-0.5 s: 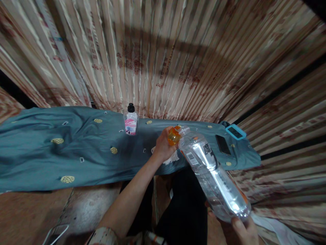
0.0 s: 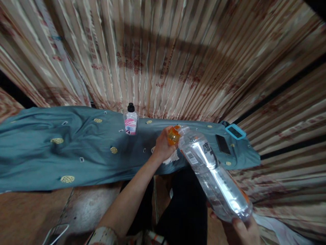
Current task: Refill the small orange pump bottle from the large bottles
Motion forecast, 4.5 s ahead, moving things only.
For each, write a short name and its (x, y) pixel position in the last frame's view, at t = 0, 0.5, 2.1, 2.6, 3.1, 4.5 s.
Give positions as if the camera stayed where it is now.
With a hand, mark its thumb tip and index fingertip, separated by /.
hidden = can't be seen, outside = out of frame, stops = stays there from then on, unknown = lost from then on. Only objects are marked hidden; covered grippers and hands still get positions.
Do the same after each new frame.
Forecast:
large clear plastic bottle: (214, 177) (215, 177) (219, 177) (219, 177) (218, 178) (220, 182)
right hand: (231, 207)/(231, 188) (234, 211)/(226, 190) (242, 215)/(233, 192) (240, 214)/(232, 194) (243, 214)/(229, 200) (245, 219)/(234, 196)

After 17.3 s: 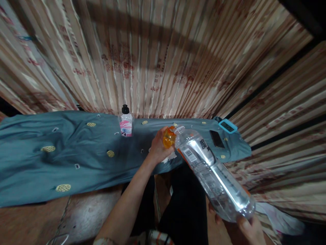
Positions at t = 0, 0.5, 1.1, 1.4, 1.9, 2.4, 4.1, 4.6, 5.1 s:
large clear plastic bottle: hidden (212, 174) (213, 175) (214, 176) (215, 176) (216, 176) (219, 178) stops
left hand: (174, 145)/(171, 130) (168, 137)/(170, 128) (173, 144)/(170, 129) (175, 141)/(169, 130) stops

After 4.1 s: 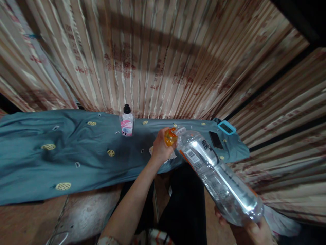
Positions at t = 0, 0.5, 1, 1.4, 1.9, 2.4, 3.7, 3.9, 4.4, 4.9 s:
large clear plastic bottle: (219, 178) (218, 178) (218, 178) (215, 176) (211, 174) (205, 173) (132, 159) (124, 156) (105, 136) (106, 137)
left hand: (176, 142)/(170, 130) (176, 142)/(170, 131) (176, 142)/(170, 130) (176, 141)/(170, 130) (176, 140)/(170, 130) (176, 140)/(170, 128) (138, 166)/(129, 153) (132, 160)/(122, 152) (118, 144)/(102, 136) unknown

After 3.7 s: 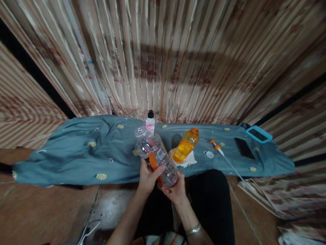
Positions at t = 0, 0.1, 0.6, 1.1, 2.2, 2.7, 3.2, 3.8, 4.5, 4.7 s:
large clear plastic bottle: (156, 159) (149, 155) (134, 136) (134, 137) stops
orange pump head with tube: (218, 148) (218, 148) (218, 148) (219, 147) (256, 163) outside (293, 123) (207, 121) (203, 124) (202, 123)
left hand: (163, 165)/(153, 152) (156, 159)/(147, 152) (143, 144)/(130, 137) unknown
right hand: (173, 166)/(162, 171) (164, 163)/(153, 167) (171, 177)/(170, 172) (216, 155)/(219, 152) (248, 165)/(252, 157) (316, 184)/outside (257, 124)/(272, 116) (193, 127)/(197, 125) (195, 131)/(192, 128) (195, 132)/(192, 130)

